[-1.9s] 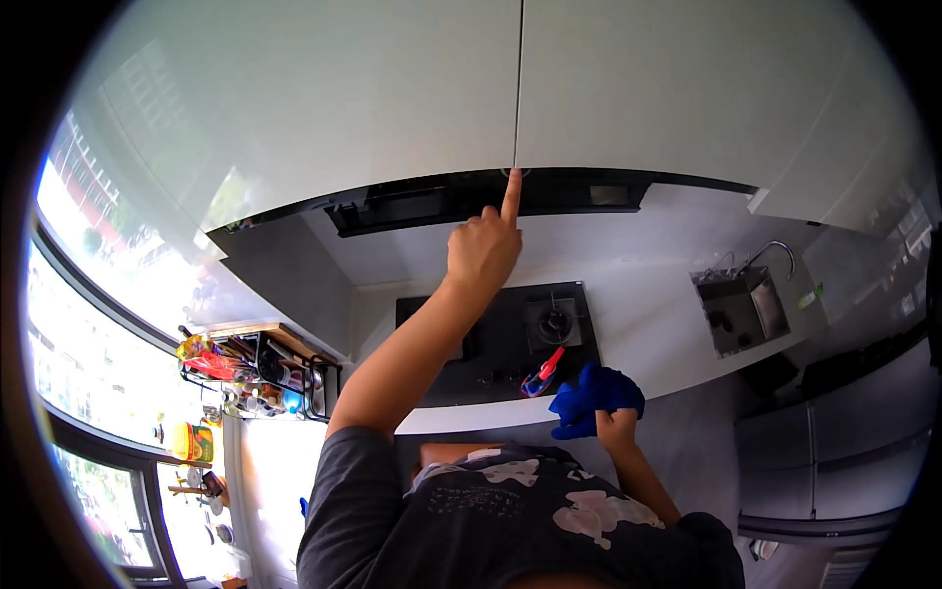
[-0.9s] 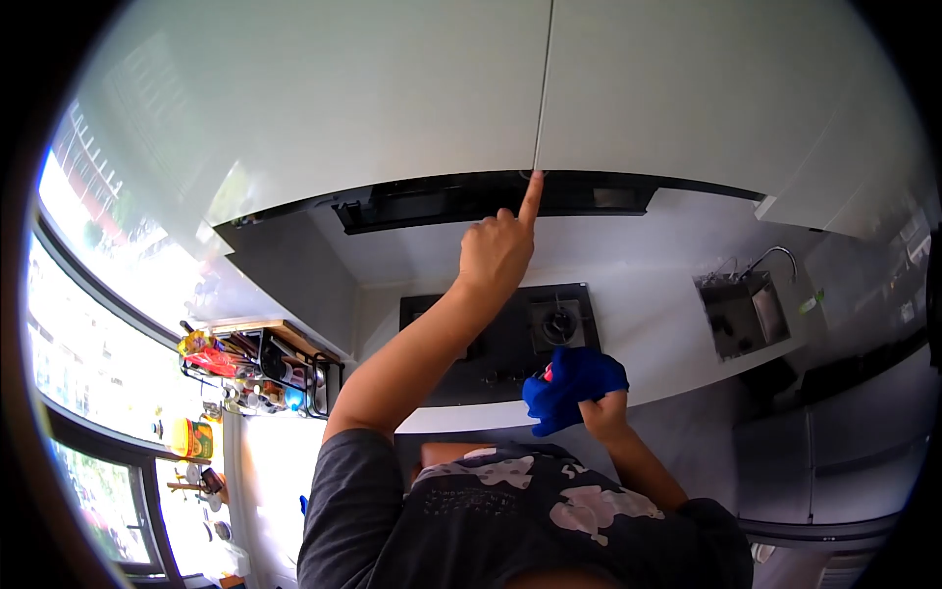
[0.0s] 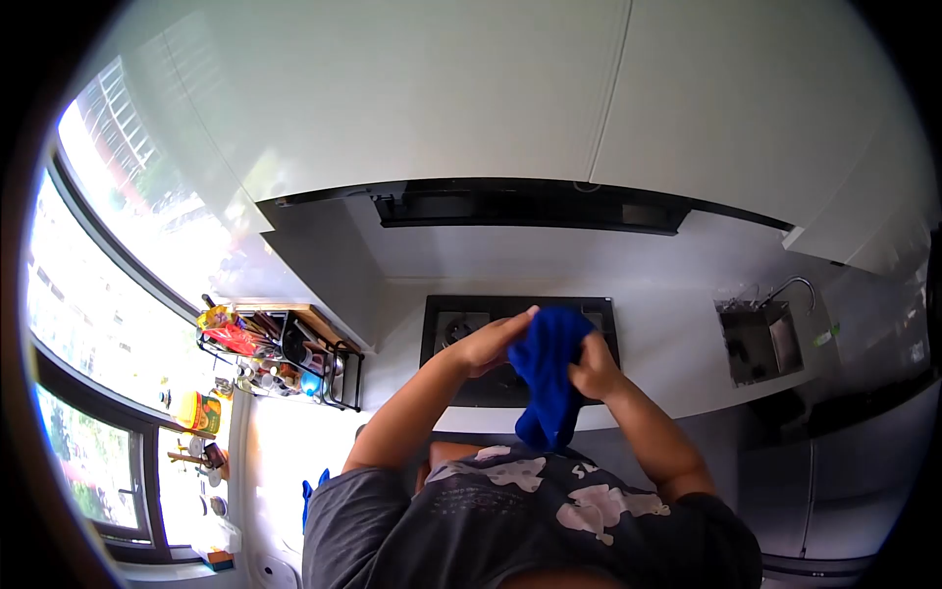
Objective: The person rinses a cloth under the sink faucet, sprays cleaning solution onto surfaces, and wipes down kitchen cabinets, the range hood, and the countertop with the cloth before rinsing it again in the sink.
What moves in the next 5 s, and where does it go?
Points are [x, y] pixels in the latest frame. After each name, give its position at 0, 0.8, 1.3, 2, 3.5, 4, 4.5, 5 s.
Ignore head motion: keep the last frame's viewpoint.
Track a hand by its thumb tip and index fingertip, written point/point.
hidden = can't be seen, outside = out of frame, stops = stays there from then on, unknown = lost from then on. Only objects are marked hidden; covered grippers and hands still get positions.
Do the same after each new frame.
blue cleaning cloth: [549, 368] [341, 276] [414, 259] [238, 237] [549, 384] [807, 160] [683, 319] [664, 351]
left hand: [532, 305]/[547, 317] [315, 253]/[323, 244] [385, 324]/[386, 284] [223, 283]/[236, 277] [523, 330]/[528, 298] [659, 274]/[642, 187] [657, 229]/[681, 241] [531, 298]/[612, 336]
right hand: [556, 358]/[546, 320] [317, 216]/[336, 200] [432, 228]/[424, 210] [256, 198]/[258, 194] [593, 444]/[607, 341] [843, 97]/[827, 64] [792, 275]/[773, 252] [746, 351]/[756, 280]

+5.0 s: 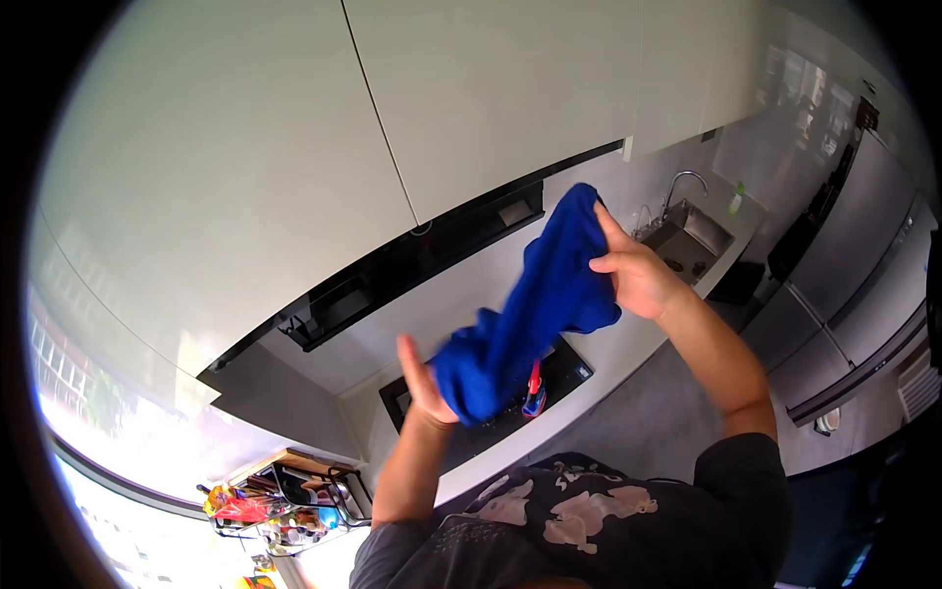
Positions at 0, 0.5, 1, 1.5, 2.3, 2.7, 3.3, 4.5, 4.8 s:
blue cleaning cloth: [533, 309] [520, 334] [402, 257] [561, 231] [497, 290] [635, 122] [427, 152] outside outside
left hand: [414, 335]/[493, 324] [436, 333]/[464, 301] [364, 347]/[315, 261] [584, 376]/[625, 320] [495, 275]/[492, 254] [587, 228]/[581, 183] [448, 316]/[444, 307] [337, 348]/[333, 343] [339, 286]/[324, 276]
right hand: [593, 264]/[575, 208] [574, 326]/[553, 292] [532, 143]/[508, 133] [572, 104]/[556, 96] [573, 308]/[590, 243] [652, 110]/[695, 101] [423, 186]/[404, 142] outside unknown

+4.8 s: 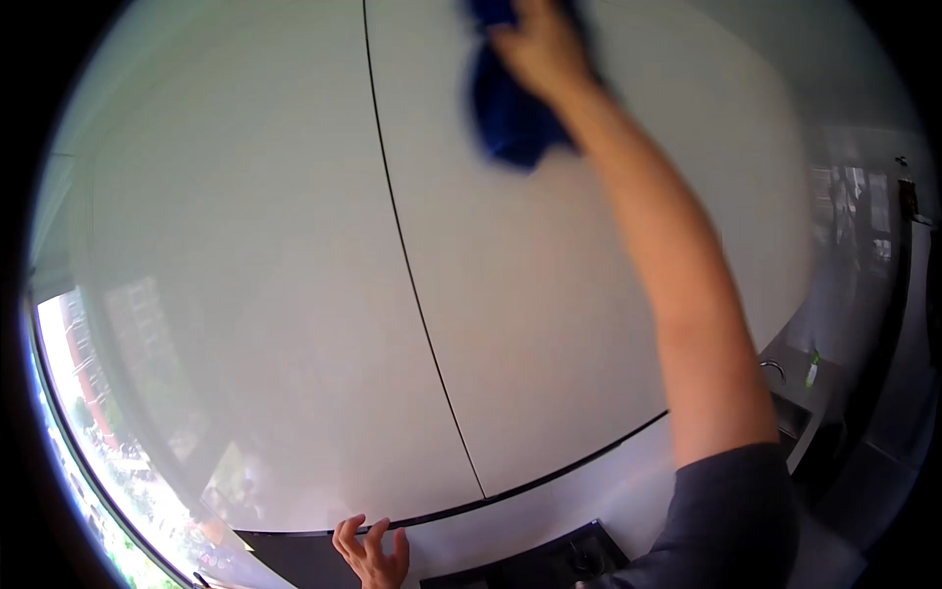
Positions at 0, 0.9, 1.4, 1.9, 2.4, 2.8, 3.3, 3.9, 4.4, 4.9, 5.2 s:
blue cleaning cloth: [518, 85] outside outside outside outside outside outside [447, 23] [381, 503] [230, 344] [250, 483]
left hand: [396, 537]/[383, 528] [411, 537]/[376, 519] [410, 532]/[376, 511] stops
right hand: [501, 29]/[511, 3] outside outside outside outside outside outside outside [387, 522]/[373, 518] [216, 345]/[201, 321] [254, 486]/[242, 486]

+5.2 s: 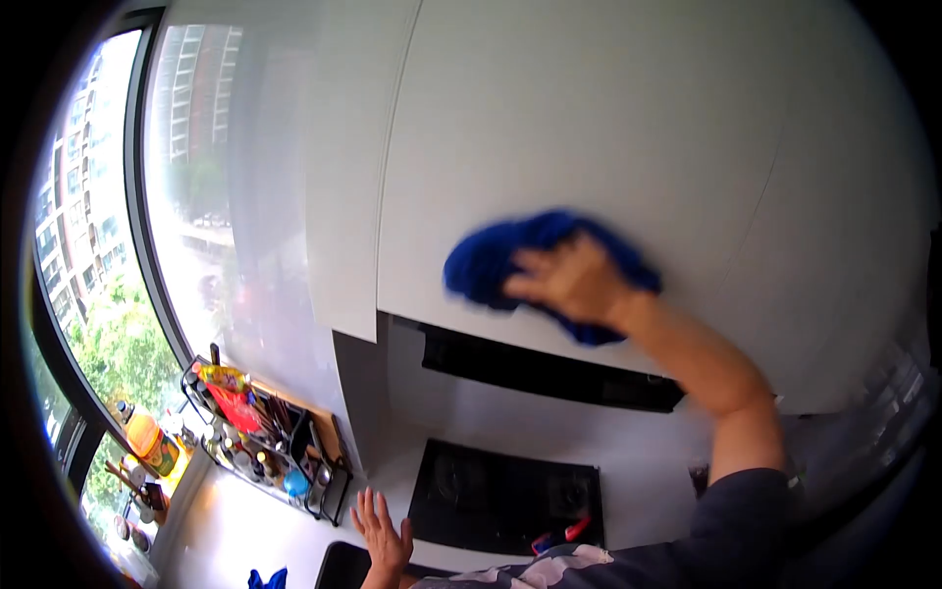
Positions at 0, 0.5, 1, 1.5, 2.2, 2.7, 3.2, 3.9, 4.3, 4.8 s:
blue cleaning cloth: [537, 269] [468, 283] [413, 295] [370, 304] [676, 371] [767, 393] [764, 417] [658, 542] [640, 550] [628, 545]

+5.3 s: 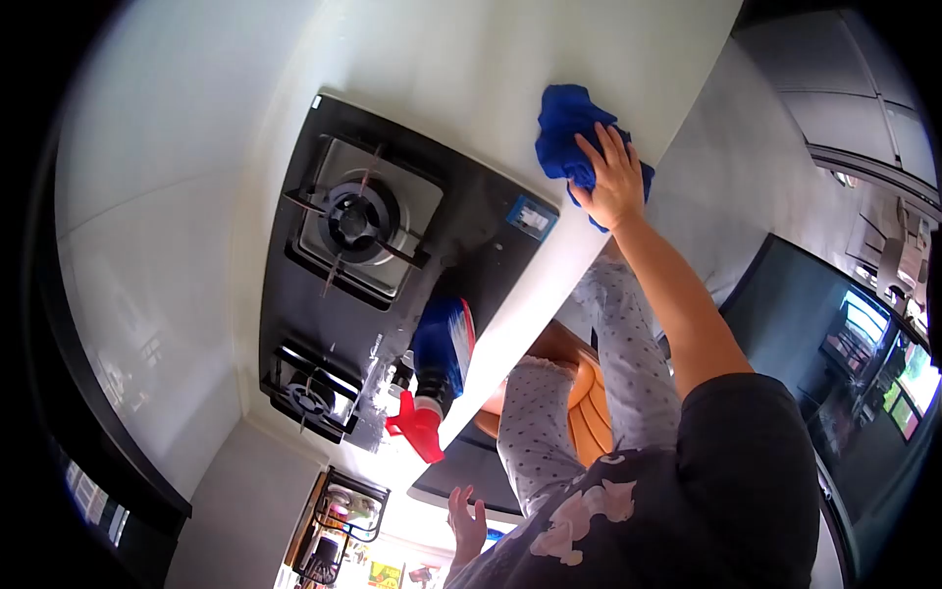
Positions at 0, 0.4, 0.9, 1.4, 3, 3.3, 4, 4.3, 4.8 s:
blue cleaning cloth: [583, 147] [577, 144] [588, 170] [590, 178] [588, 161] [601, 169] [815, 111] [839, 94] [841, 37]
orange leather chair: [574, 383] [574, 383] [574, 383] [574, 383] [574, 383] [574, 383] [687, 369] [753, 326] [804, 232]
left hand: [481, 503]/[469, 490] [492, 482]/[479, 479] [602, 496]/[591, 506] [631, 487]/[616, 503] [648, 490]/[639, 485] [650, 484]/[633, 484] [736, 380]/[729, 384] [795, 332]/[785, 343] [841, 260]/[832, 272]
right hand: [577, 178]/[580, 137] [574, 181]/[577, 138] [575, 191]/[578, 152] [576, 193]/[578, 156] [581, 183]/[574, 152] [588, 170]/[580, 141] [821, 94]/[813, 74] [845, 78]/[837, 61] unknown

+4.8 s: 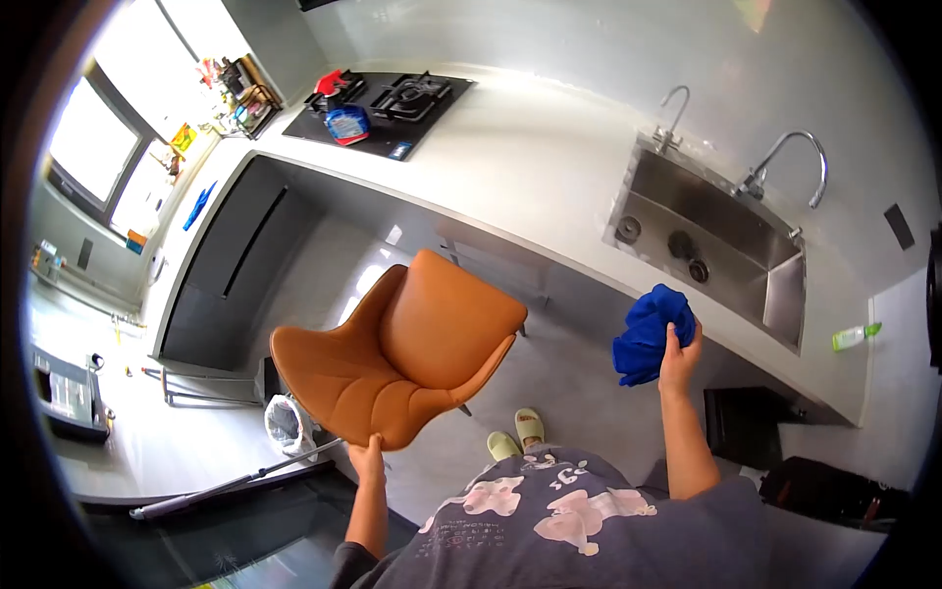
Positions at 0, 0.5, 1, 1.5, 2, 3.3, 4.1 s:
blue cleaning cloth: [652, 334] [692, 370] [783, 301] [795, 282] [778, 282] [787, 292] [781, 245]
orange leather chair: [397, 353] [424, 374] [469, 364] [508, 338] [450, 363] [463, 376] [463, 376]
left hand: [376, 435]/[363, 426] [397, 463]/[385, 455] [448, 433]/[419, 427] [563, 347]/[534, 321] [422, 453]/[404, 466] [470, 494]/[435, 504] [780, 184]/[762, 170]
right hand: [672, 325]/[683, 310] [725, 362]/[731, 351] [812, 292]/[804, 287] [817, 272]/[806, 270] [800, 263]/[788, 263] [814, 275]/[802, 275] [794, 235]/[784, 235]

